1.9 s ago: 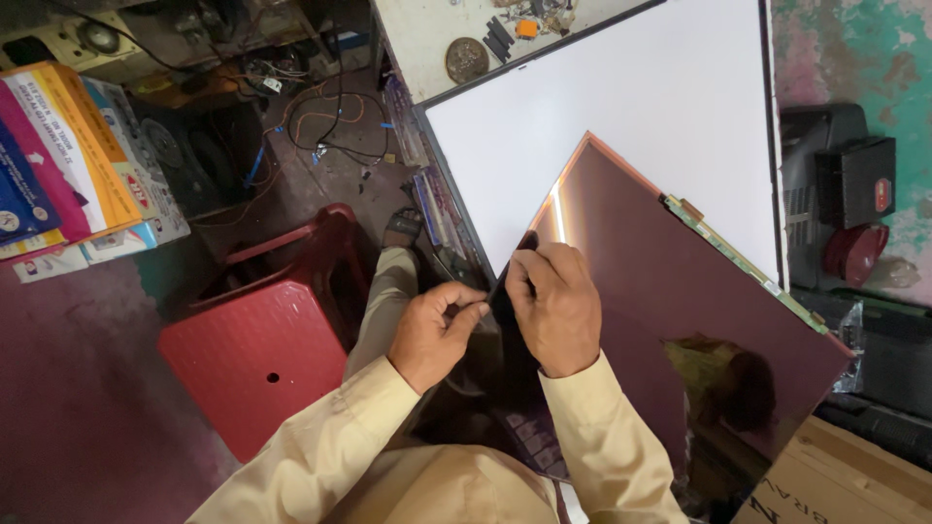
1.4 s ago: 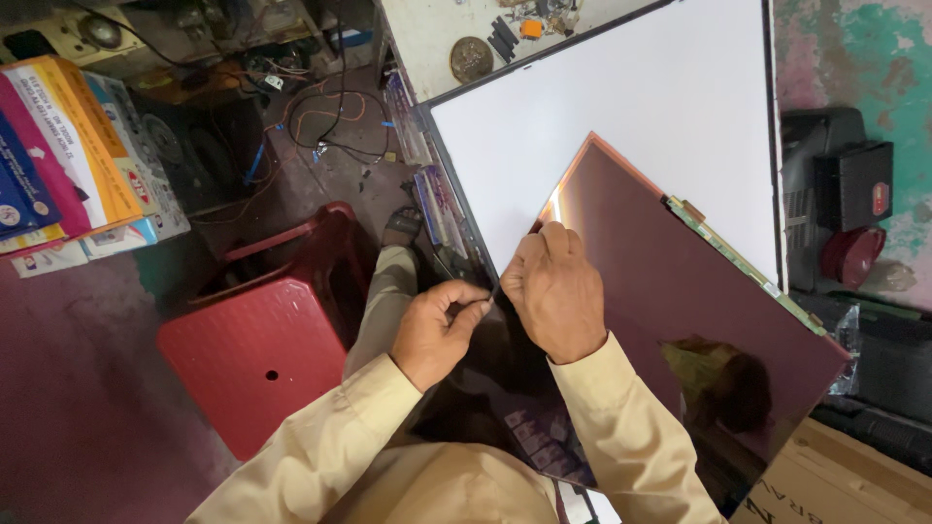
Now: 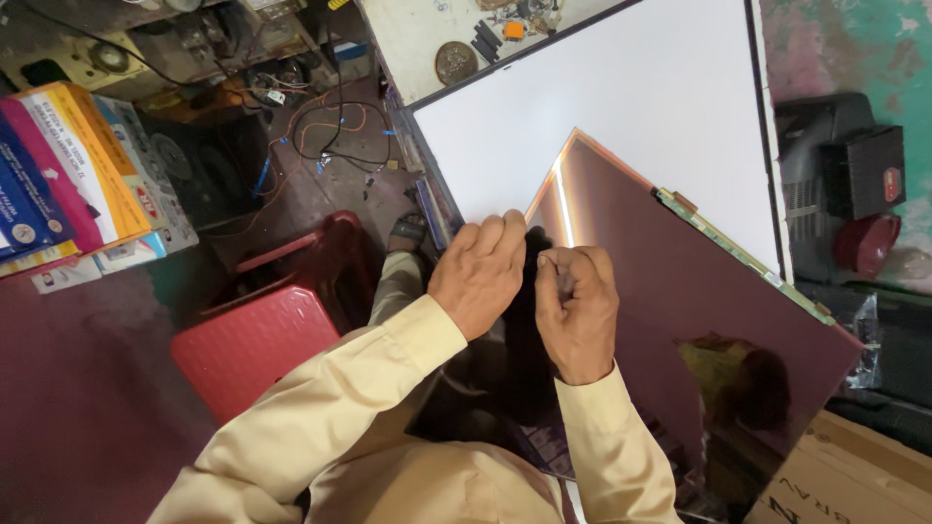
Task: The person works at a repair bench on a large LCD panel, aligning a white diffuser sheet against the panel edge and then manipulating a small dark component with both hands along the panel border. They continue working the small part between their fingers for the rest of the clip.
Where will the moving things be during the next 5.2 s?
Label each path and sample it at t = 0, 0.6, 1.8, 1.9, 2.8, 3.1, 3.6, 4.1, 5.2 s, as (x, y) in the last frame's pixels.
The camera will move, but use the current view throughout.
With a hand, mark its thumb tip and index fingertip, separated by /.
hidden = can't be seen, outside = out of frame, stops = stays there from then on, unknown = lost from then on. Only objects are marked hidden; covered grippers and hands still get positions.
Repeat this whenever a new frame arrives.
thin dark strip of edge tape: (526, 236) (423, 286) (462, 278) (462, 274) (509, 260) (498, 274) (502, 285) (487, 301) (405, 293)
left hand: (503, 260)/(510, 230) (410, 248)/(398, 246) (452, 280)/(450, 270) (455, 279)/(453, 267) (495, 273)/(501, 265) (490, 280)/(491, 276) (490, 290)/(503, 268) (472, 312)/(480, 302) (396, 262)/(398, 244)
right hand: (543, 263)/(548, 257) (442, 325)/(457, 321) (508, 262)/(516, 262) (507, 261)/(517, 260) (524, 273)/(527, 253) (502, 286)/(504, 261) (499, 298)/(508, 288) (494, 301)/(496, 273) (418, 340)/(410, 328)

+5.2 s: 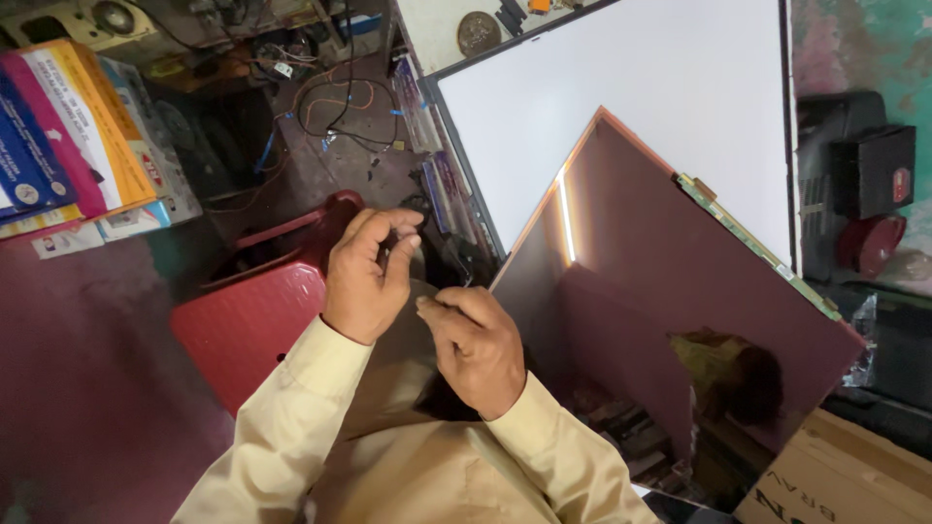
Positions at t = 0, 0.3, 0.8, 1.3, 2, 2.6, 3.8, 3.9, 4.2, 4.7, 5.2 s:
thin dark strip of edge tape: (418, 269) (418, 285) (466, 258) (506, 266) stops
left hand: (409, 238)/(412, 219) (418, 254)/(420, 229) (447, 254)/(450, 243) (504, 273)/(501, 268) stops
right hand: (430, 317)/(423, 304) (418, 326)/(423, 320) (490, 284)/(489, 279) (514, 260)/(517, 249) (524, 263)/(527, 249) (515, 261)/(514, 253) (520, 262)/(522, 250) (528, 264)/(530, 249) (514, 264)/(515, 251) stops

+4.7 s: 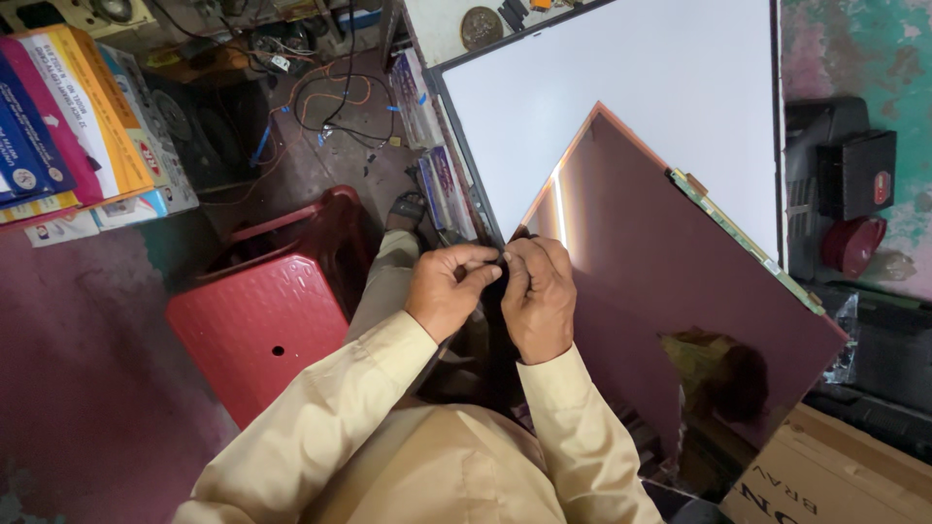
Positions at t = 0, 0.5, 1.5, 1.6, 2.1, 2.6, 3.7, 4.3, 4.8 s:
left hand: (501, 265)/(501, 250) (497, 266)/(497, 254) (492, 263)/(493, 244) (490, 267)/(494, 241) (499, 252)/(499, 256) (486, 259)/(494, 251) (488, 265)/(498, 258) (472, 273)/(494, 248) (478, 274)/(491, 266)
right hand: (513, 253)/(514, 245) (511, 256)/(517, 240) (512, 253)/(520, 246) (512, 254)/(522, 245) (516, 257)/(526, 247) (508, 269)/(514, 245) (504, 275)/(512, 266) (496, 277)/(502, 261) (505, 287)/(519, 263)

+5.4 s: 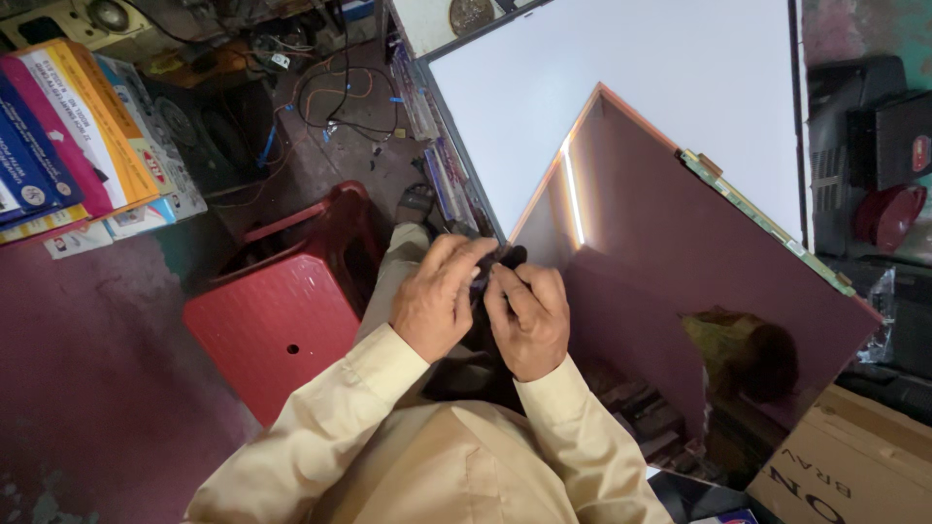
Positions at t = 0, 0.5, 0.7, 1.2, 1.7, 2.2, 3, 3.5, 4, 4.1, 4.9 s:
thin dark strip of edge tape: (485, 266) (493, 278) (489, 284) (483, 285) (493, 272) (491, 266) (495, 270) (492, 269) (498, 268) stops
left hand: (465, 277)/(490, 243) (471, 277)/(487, 265) (472, 262)/(483, 253) (496, 253)/(491, 249) (483, 257)/(490, 252) (495, 263)/(503, 253) (491, 272)/(501, 261) (492, 271)/(501, 259) (492, 274)/(499, 262) (493, 273)/(500, 261) (488, 276)/(502, 254)
right hand: (493, 280)/(497, 267) (498, 293)/(504, 283) (503, 308)/(504, 310) (467, 319)/(468, 305) (502, 296)/(507, 283) (498, 270)/(500, 257) (499, 277)/(502, 262) (500, 277)/(500, 260) (508, 275)/(512, 259) (501, 275)/(505, 259) (503, 276)/(513, 269)

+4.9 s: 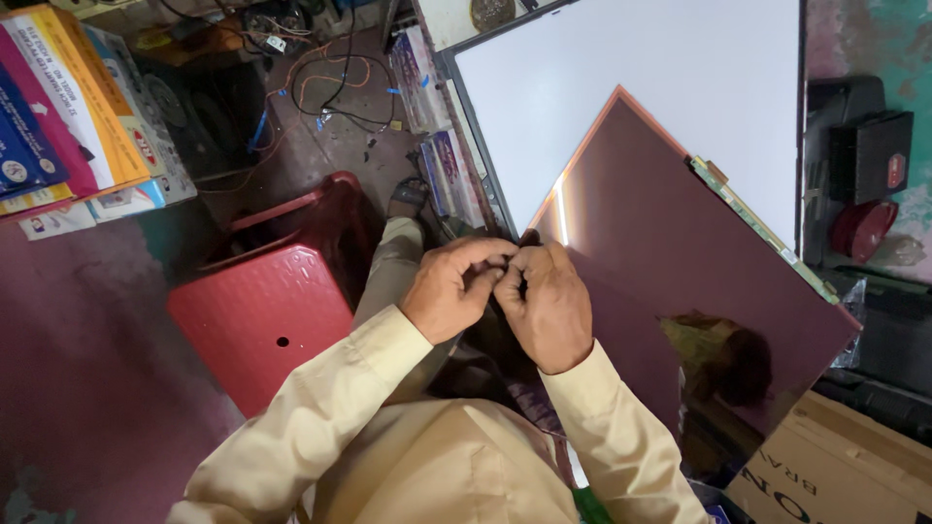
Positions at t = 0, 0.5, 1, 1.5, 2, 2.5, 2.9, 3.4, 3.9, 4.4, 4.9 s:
thin dark strip of edge tape: (507, 265) (509, 268) (497, 274) (490, 271) (500, 268) (506, 267) (495, 278) (461, 269) (499, 269) (484, 280) (500, 274)
left hand: (492, 273)/(508, 251) (492, 270)/(499, 262) (479, 276)/(483, 271) (487, 265)/(491, 259) (488, 277)/(499, 258) (479, 274)/(489, 266) (478, 278)/(483, 276) (457, 262)/(442, 265) (449, 250)/(451, 224) (482, 281)/(499, 274) (488, 281)/(500, 264)
right hand: (508, 274)/(519, 267) (515, 275)/(524, 261) (504, 279)/(509, 258) (500, 273)/(507, 270) (501, 277)/(514, 273) (515, 277)/(520, 265) (499, 282)/(500, 263) (526, 275)/(536, 268) (502, 276)/(508, 263) (495, 269)/(508, 270) (501, 279)/(513, 272)

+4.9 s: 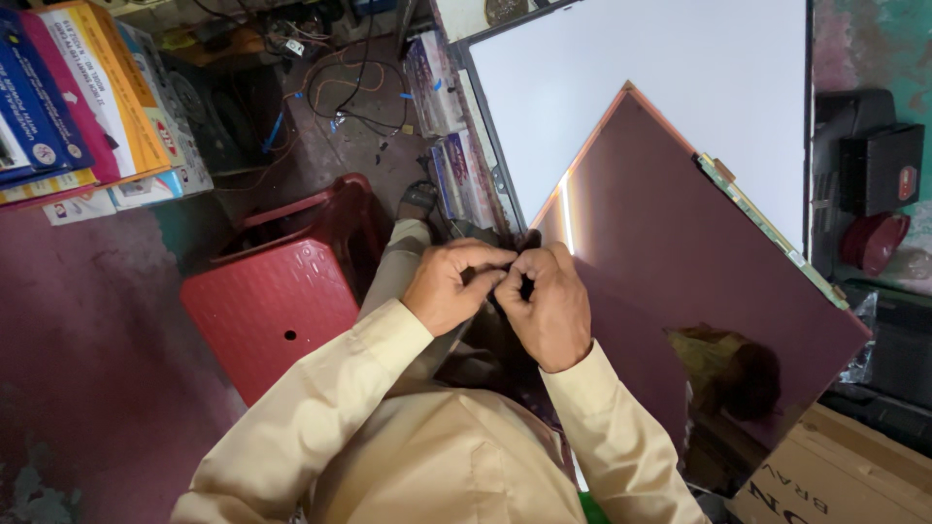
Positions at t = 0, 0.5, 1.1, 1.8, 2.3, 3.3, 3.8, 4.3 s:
thin dark strip of edge tape: (508, 268) (508, 269) (488, 269) (501, 270) (500, 271) (500, 271) (501, 273) (493, 277)
left hand: (496, 275)/(508, 258) (494, 267)/(497, 266) (481, 260)/(463, 264) (497, 275)/(503, 270) (497, 275)/(504, 270) (497, 275)/(502, 271) (495, 276)/(501, 270) (489, 279)/(504, 273)
right hand: (508, 272)/(521, 265) (536, 274)/(537, 256) (503, 274)/(511, 263) (506, 278)/(515, 258) (507, 278)/(508, 264) (509, 276)/(509, 265) (506, 278)/(511, 261) (505, 266)/(517, 267)

